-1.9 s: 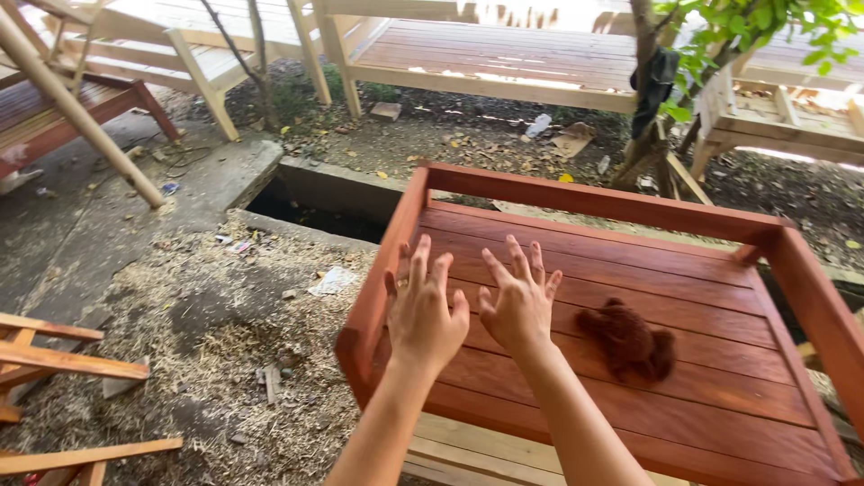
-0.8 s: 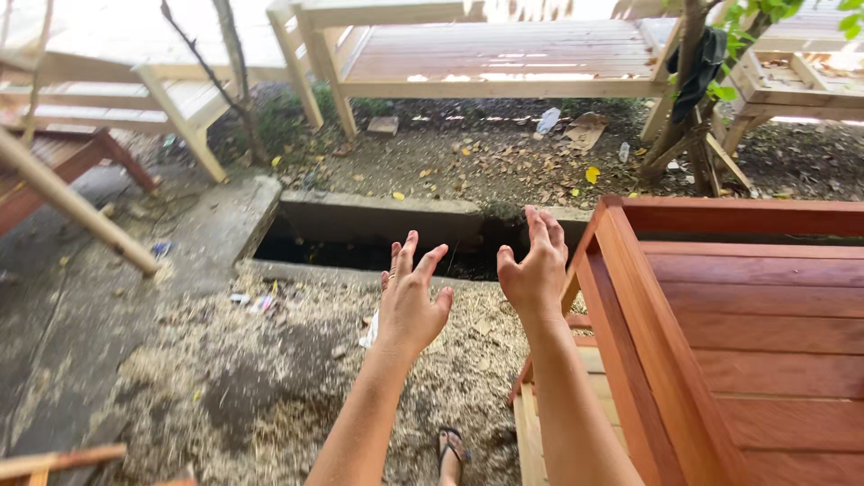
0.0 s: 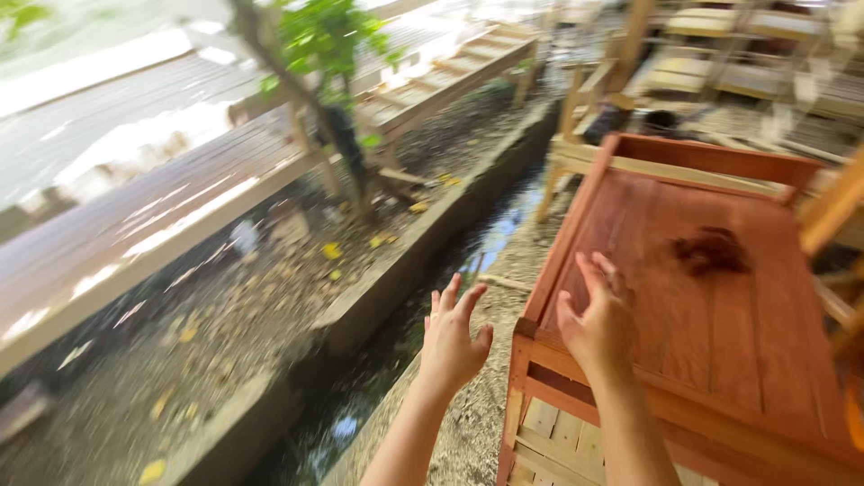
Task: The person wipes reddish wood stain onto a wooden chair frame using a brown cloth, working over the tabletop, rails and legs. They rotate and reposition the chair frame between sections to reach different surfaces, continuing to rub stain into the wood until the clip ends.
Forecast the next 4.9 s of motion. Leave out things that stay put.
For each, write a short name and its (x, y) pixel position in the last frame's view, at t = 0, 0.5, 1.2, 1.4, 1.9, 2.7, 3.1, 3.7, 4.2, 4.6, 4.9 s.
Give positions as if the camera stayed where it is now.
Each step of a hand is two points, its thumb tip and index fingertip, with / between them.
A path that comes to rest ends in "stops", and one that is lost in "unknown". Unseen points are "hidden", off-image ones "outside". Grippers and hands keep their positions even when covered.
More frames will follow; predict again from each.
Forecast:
brown staining cloth: (710, 251) (710, 251) (710, 251) (710, 251) (710, 251) (710, 251) (678, 278) (486, 358) (441, 450) (492, 417) (523, 413)
left hand: (488, 330)/(482, 285) (583, 339)/(571, 289) (599, 256)/(595, 222) (619, 244)/(620, 211) (638, 233)/(641, 205) (680, 293)/(711, 277) (693, 326)/(731, 315) outside outside (614, 473)/(672, 475) (615, 457)/(669, 450)
right hand: (568, 296)/(583, 257) (654, 366)/(680, 330) (625, 283)/(662, 252) (623, 269)/(659, 254) (636, 265)/(660, 250) (670, 320)/(711, 299) (714, 400)/(724, 384) outside outside (603, 476)/outside outside

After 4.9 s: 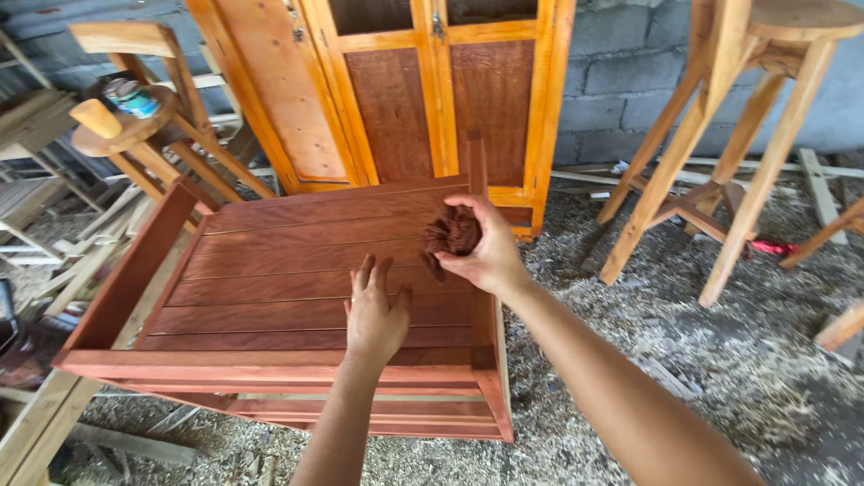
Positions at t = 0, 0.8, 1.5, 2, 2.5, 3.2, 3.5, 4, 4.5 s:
brown staining cloth: (451, 235) (436, 147) (394, 176) (308, 173) (136, 159) (76, 145) (97, 228) (84, 254) (13, 268)
partly stained wooden shelf frame: (311, 290) (311, 290) (311, 290) (311, 290) (226, 242) (182, 249) (189, 257) (174, 257) (164, 279)
left hand: (409, 288)/(390, 257) (385, 261)/(344, 250) (392, 287)/(361, 294) (336, 270)/(293, 266) (239, 245)/(183, 237) (114, 238)/(24, 224) (87, 259)/outside (48, 264)/outside (87, 333)/(32, 380)
right hand: (435, 254)/(450, 203) (401, 238)/(387, 193) (374, 262)/(359, 223) (298, 236)/(280, 196) (146, 194)/(122, 150) (175, 174)/(164, 129) (140, 247)/(97, 212) (149, 287)/(81, 256) (94, 283)/(25, 257)

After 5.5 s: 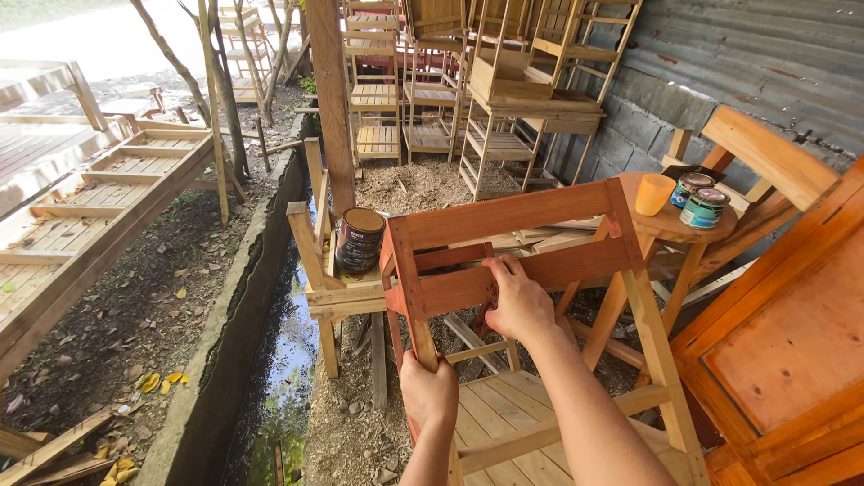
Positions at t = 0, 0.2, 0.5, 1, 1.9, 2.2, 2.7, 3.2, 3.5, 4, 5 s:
brown staining cloth: (485, 319) (479, 315) (475, 310) (468, 293) (559, 413) outside outside (552, 432) (488, 338) (422, 288) (602, 248)
partly stained wooden shelf frame: (533, 351) (534, 351) (531, 344) (520, 336) (513, 349) stops
left hand: (438, 352)/(424, 359) (434, 351)/(422, 355) (433, 344)/(420, 348) (427, 333)/(415, 339) (507, 399)/(499, 383) (535, 478)/(600, 472) outside/(532, 471) (511, 408)/(519, 392) (447, 350)/(438, 332) (410, 320)/(399, 302) (448, 357)/(446, 346)
right hand: (495, 314)/(488, 261) (492, 311)/(483, 260) (487, 305)/(480, 255) (479, 292)/(469, 247) (565, 414)/(596, 355) outside/(628, 451) outside (541, 457)/(564, 400) (485, 336)/(504, 307) (419, 307)/(418, 282) (611, 242)/(622, 228)

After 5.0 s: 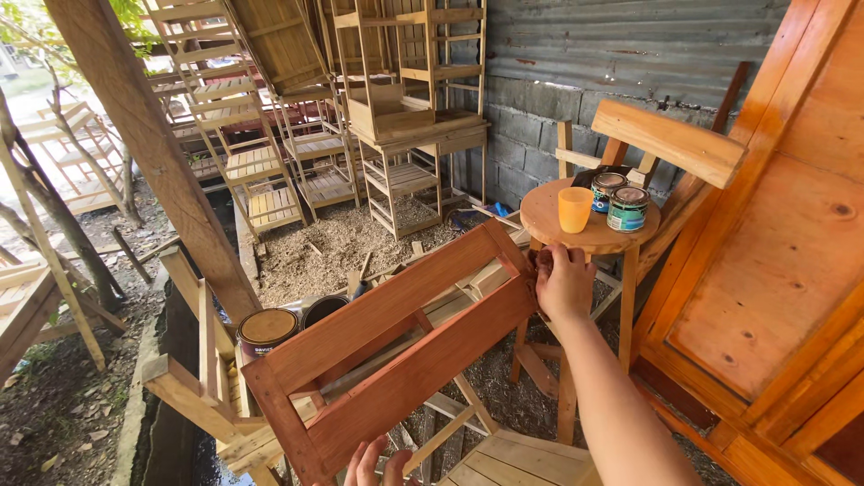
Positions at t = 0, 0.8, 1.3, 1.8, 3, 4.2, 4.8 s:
brown staining cloth: (535, 274) (558, 318) (492, 229) (543, 306) outside outside outside
left hand: (411, 468)/(405, 454) (454, 451)/(453, 404) (497, 356)/(482, 302) (530, 375)/(521, 327) outside/(498, 483) outside outside
right hand: (541, 264)/(547, 247) (580, 284)/(589, 276) (476, 220)/(477, 196) (546, 310)/(537, 281) outside/(580, 447) outside outside

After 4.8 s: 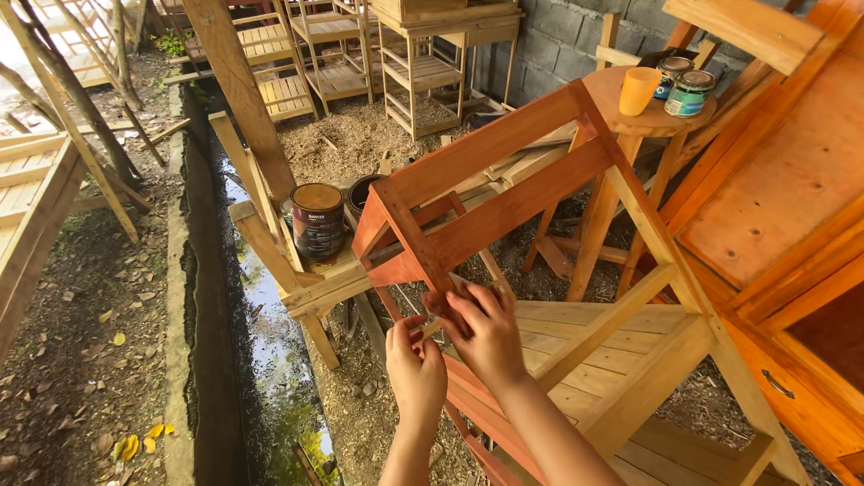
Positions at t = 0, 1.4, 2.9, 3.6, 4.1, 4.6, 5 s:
brown staining cloth: (444, 309) (459, 356) (507, 380) (496, 398) (501, 406) (517, 411) (528, 420)
left hand: (423, 340)/(421, 321) (410, 348)/(409, 336) (485, 404)/(476, 379) (473, 394)/(472, 378) (478, 398)/(476, 376) (486, 383)/(475, 380) (488, 384)/(473, 381)
right hand: (449, 322)/(455, 300) (466, 340)/(461, 332) (507, 379)/(515, 373) (494, 388)/(497, 383) (498, 402)/(503, 397) (515, 401)/(522, 398) (523, 409)/(527, 407)

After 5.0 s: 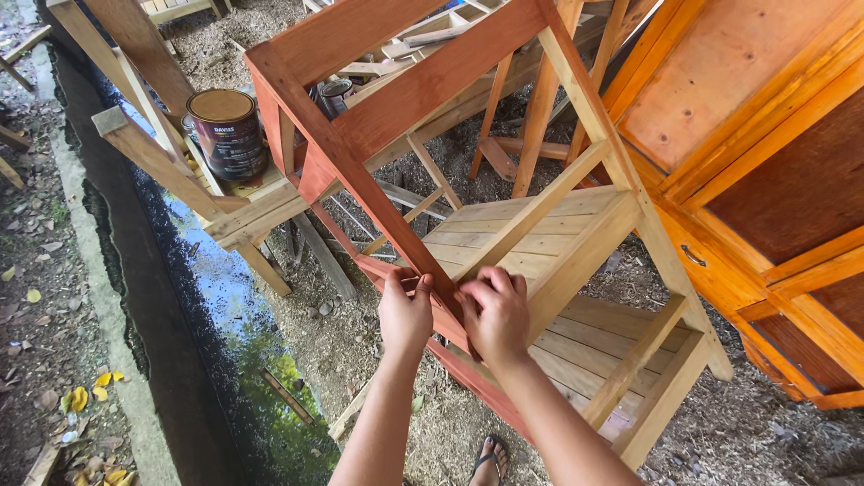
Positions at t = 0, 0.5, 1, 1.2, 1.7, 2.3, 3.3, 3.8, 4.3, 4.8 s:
brown staining cloth: (467, 305) (477, 322) (501, 276) (496, 292) (540, 304) (468, 266) (498, 256) (551, 216) (586, 180) (559, 215)
left hand: (427, 278)/(413, 278) (431, 273)/(413, 273) (533, 310)/(484, 250) (484, 275)/(477, 271) (516, 299)/(492, 275) (430, 301)/(424, 277) (441, 279)/(454, 261) (499, 260)/(507, 232) (517, 228)/(521, 224) (521, 236)/(535, 251)
right hand: (462, 296)/(466, 293) (475, 313)/(477, 309) (527, 248)/(514, 244) (536, 283)/(520, 255) (573, 282)/(545, 264) (472, 286)/(477, 271) (503, 273)/(508, 257) (550, 230)/(559, 213) (592, 191)/(614, 171) (566, 226)/(578, 208)

